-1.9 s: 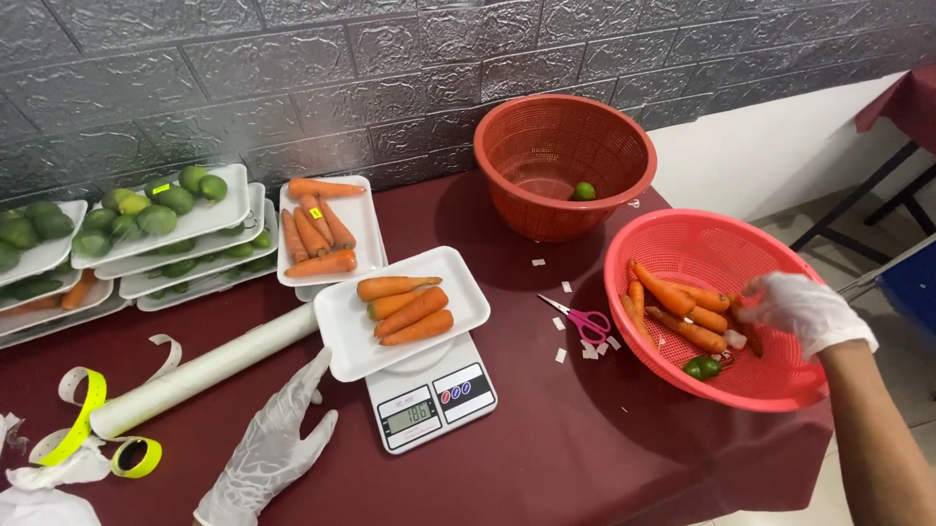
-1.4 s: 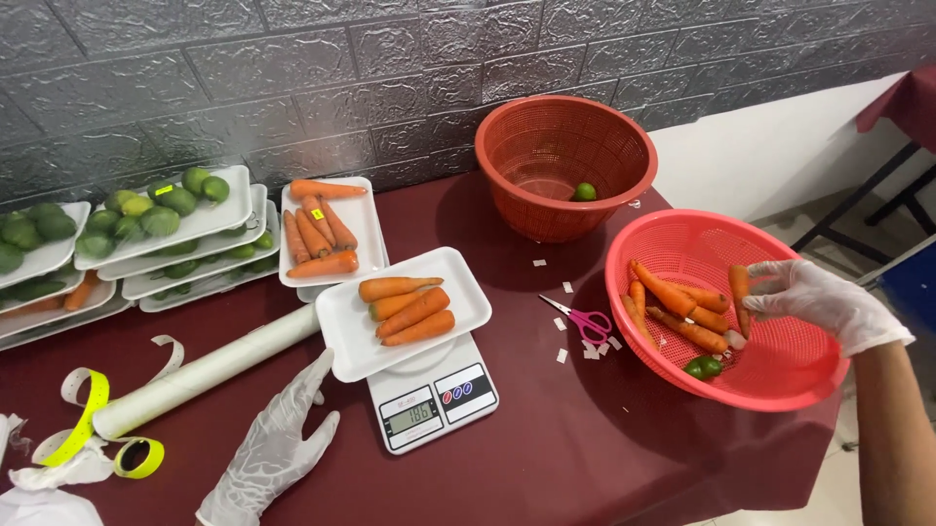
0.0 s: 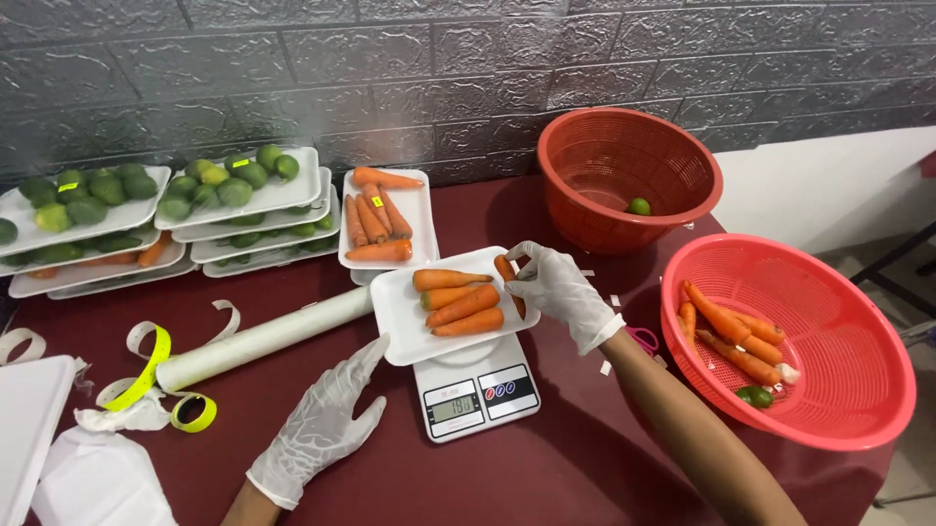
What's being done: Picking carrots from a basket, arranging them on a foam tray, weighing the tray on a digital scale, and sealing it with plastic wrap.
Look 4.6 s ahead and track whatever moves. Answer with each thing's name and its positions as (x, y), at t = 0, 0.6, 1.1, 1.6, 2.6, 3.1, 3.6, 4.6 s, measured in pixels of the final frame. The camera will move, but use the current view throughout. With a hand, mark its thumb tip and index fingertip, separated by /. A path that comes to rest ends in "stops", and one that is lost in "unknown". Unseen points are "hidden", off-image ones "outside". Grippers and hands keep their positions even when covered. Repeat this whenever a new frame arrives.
thick tapered carrot: (718, 314) (718, 314) (718, 314) (720, 297) (691, 290) hidden hidden (756, 350)
brownish carrot: (760, 348) (760, 348) (760, 348) (760, 348) (760, 348) (738, 334) (716, 321) (735, 287)
right hand: (511, 287)/(507, 268) (538, 278)/(525, 267) (718, 297)/(722, 287) (729, 307)/(711, 301) (703, 301)/(676, 298) (713, 340)/(742, 343) (730, 358)/(721, 353) (736, 318)/(742, 324)

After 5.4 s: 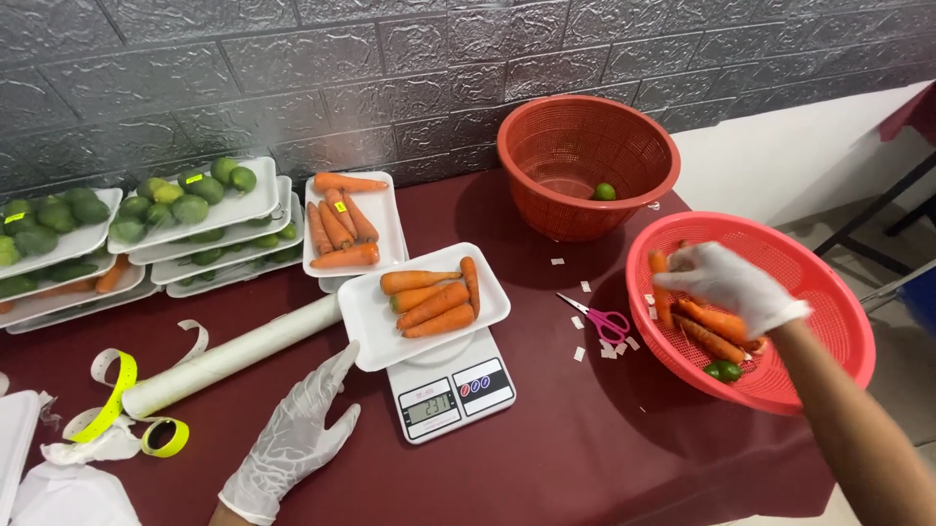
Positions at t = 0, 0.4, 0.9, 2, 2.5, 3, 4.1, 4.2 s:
short slim carrot: (469, 283) (469, 283) (469, 283) (469, 283) (469, 283) (469, 283) (438, 336) (441, 338)
long thin carrot: (661, 289) (633, 276) (474, 281) (374, 321) (374, 321) (374, 321) (321, 369) (319, 370)
white foam tray of carrots: (424, 305) (424, 305) (424, 305) (424, 305) (424, 305) (423, 310) (383, 353) (385, 353)
white digital scale: (449, 376) (449, 376) (449, 376) (449, 376) (449, 376) (449, 376) (441, 398) (446, 392)
left hand: (355, 413)/(355, 345) (355, 412)/(355, 345) (355, 410)/(352, 346) (352, 408)/(349, 342) (346, 389)/(329, 326) (330, 367)/(327, 329) (295, 360)/(323, 341) (294, 360)/(321, 340)
right hand: (657, 282)/(671, 295) (634, 253)/(623, 270) (466, 257)/(448, 263) (428, 247)/(424, 239) (507, 270)/(501, 263) (497, 301)/(493, 297) (463, 433)/(458, 368) (468, 422)/(468, 361)

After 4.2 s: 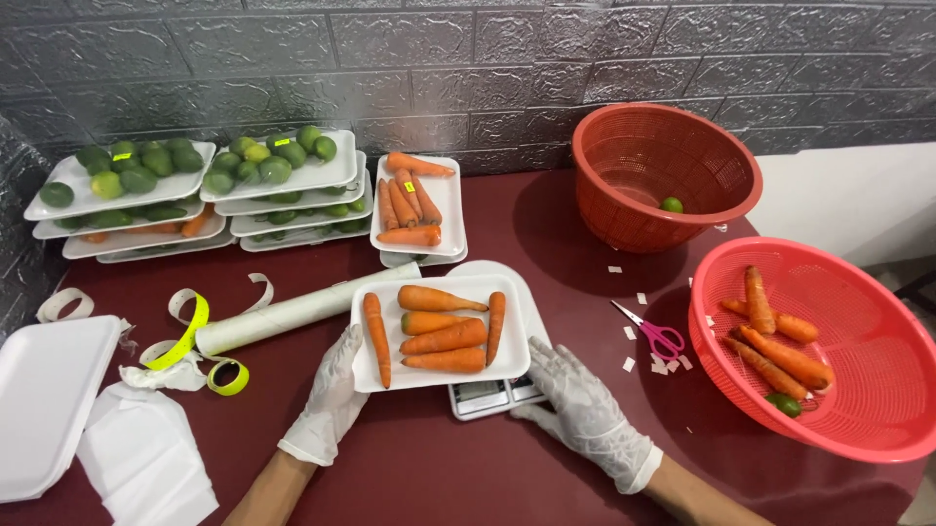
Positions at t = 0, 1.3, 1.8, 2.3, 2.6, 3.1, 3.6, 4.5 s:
short slim carrot: (496, 326) (499, 305) (512, 287) (501, 277) (490, 277) (510, 287) (534, 289) (534, 289)
long thin carrot: (377, 338) (396, 339) (454, 365) (476, 371) (503, 379) (542, 387) (562, 402) (562, 402)
white foam tray of carrots: (440, 332) (449, 325) (478, 336) (484, 336) (498, 336) (531, 345) (564, 349) (564, 349)
white digital scale: (494, 378) (533, 219) stops
plastic wrap roll: (309, 308) (309, 308) (309, 308) (309, 308) (309, 308) (309, 308) (305, 306) (387, 290)
left hand: (357, 324)/(380, 310) (382, 335)/(393, 316) (409, 354)/(406, 390) (414, 356)/(415, 372) (433, 383)/(443, 381) (432, 393)/(450, 375) (313, 327)/(290, 283) (381, 347)/(343, 295)
right hand: (512, 411)/(520, 352) (520, 321)/(510, 305) (544, 304)/(531, 278) (545, 311)/(553, 273) (536, 313)/(534, 273) (568, 323)/(564, 288) (609, 317)/(603, 288) (416, 266)/(410, 214)

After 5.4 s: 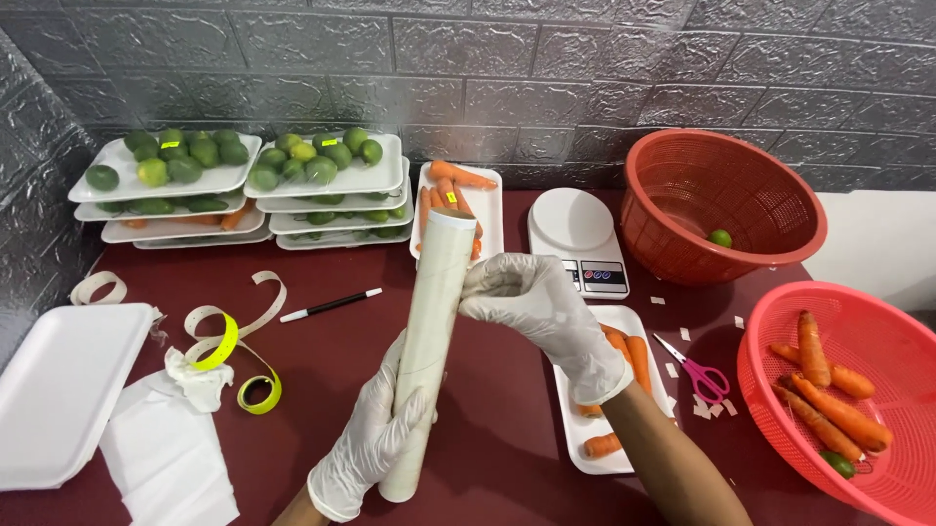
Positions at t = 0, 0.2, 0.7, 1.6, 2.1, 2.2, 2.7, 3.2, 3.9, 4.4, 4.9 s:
plastic wrap roll: (427, 355) (425, 354) (426, 352) (418, 345) (414, 337) (414, 327) (424, 390) (430, 367) (434, 376) (430, 372) (427, 370)
left hand: (427, 393)/(417, 326) (424, 389)/(425, 327) (427, 394)/(425, 326) (419, 384)/(417, 320) (417, 375)/(409, 317) (416, 373)/(406, 320) (422, 380)/(432, 386) (430, 388)/(419, 309) (424, 398)/(428, 321) (417, 396)/(422, 318) (418, 393)/(419, 314)
right hand: (459, 312)/(464, 288) (443, 339)/(459, 313) (454, 339)/(453, 325) (459, 309)/(461, 320) (465, 295)/(468, 302) (463, 289)/(461, 296) (427, 321)/(416, 310) (450, 334)/(445, 283) (501, 287)/(472, 232) (511, 276)/(477, 223) (509, 260)/(488, 242)

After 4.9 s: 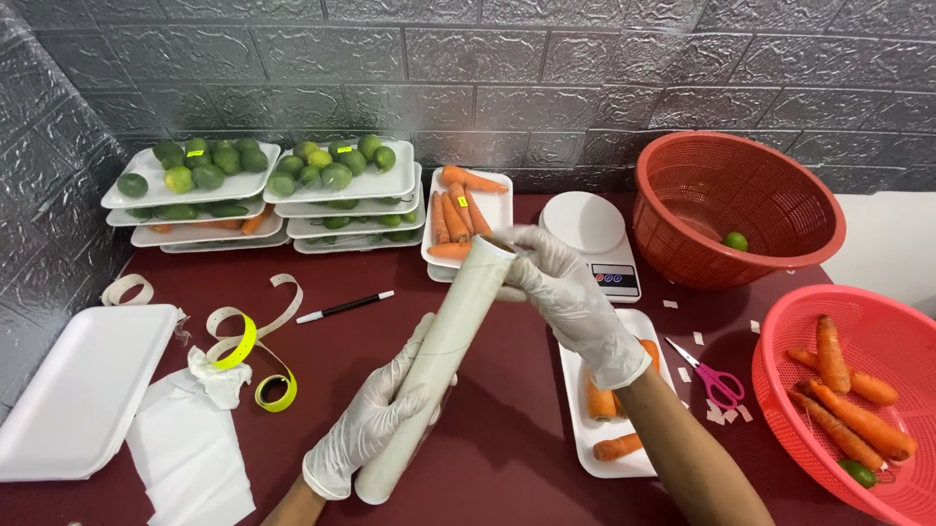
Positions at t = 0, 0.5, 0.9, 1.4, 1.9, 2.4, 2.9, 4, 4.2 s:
plastic wrap roll: (434, 370) (432, 359) (435, 357) (436, 356) (430, 354) (420, 349) (426, 353) (430, 367) (434, 368)
left hand: (426, 392)/(428, 316) (434, 379)/(418, 314) (443, 382)/(421, 315) (441, 378)/(419, 312) (434, 375)/(411, 310) (419, 372)/(396, 308) (423, 374)/(399, 307) (418, 382)/(419, 316) (421, 385)/(423, 317)
right hand: (515, 262)/(495, 245) (511, 255)/(496, 248) (512, 251)/(511, 265) (516, 248)/(518, 244) (484, 278)/(482, 252) (487, 281)/(477, 263) (471, 290)/(473, 288) (499, 254)/(479, 255) (497, 258)/(491, 272)

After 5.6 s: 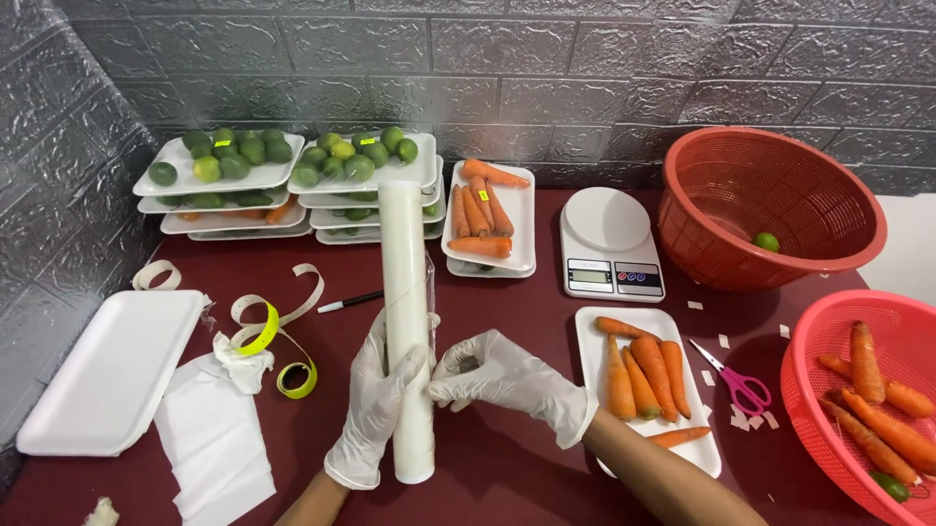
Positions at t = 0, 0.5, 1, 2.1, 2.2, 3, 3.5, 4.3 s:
plastic wrap roll: (407, 333) (390, 324) (401, 327) (380, 320) (380, 321) (360, 318) (400, 343) (456, 365)
left hand: (421, 349)/(415, 308) (405, 340)/(408, 302) (414, 347)/(411, 301) (391, 335)/(395, 293) (389, 334)/(393, 292) (353, 318)/(389, 291) (392, 341)/(432, 324) (468, 387)/(464, 359)
right hand: (426, 392)/(434, 393) (432, 367)/(435, 373) (423, 368)/(425, 377) (412, 389)/(417, 397) (413, 385)/(418, 394) (416, 427)/(417, 398) (465, 306)/(445, 312) (526, 261)/(524, 270)

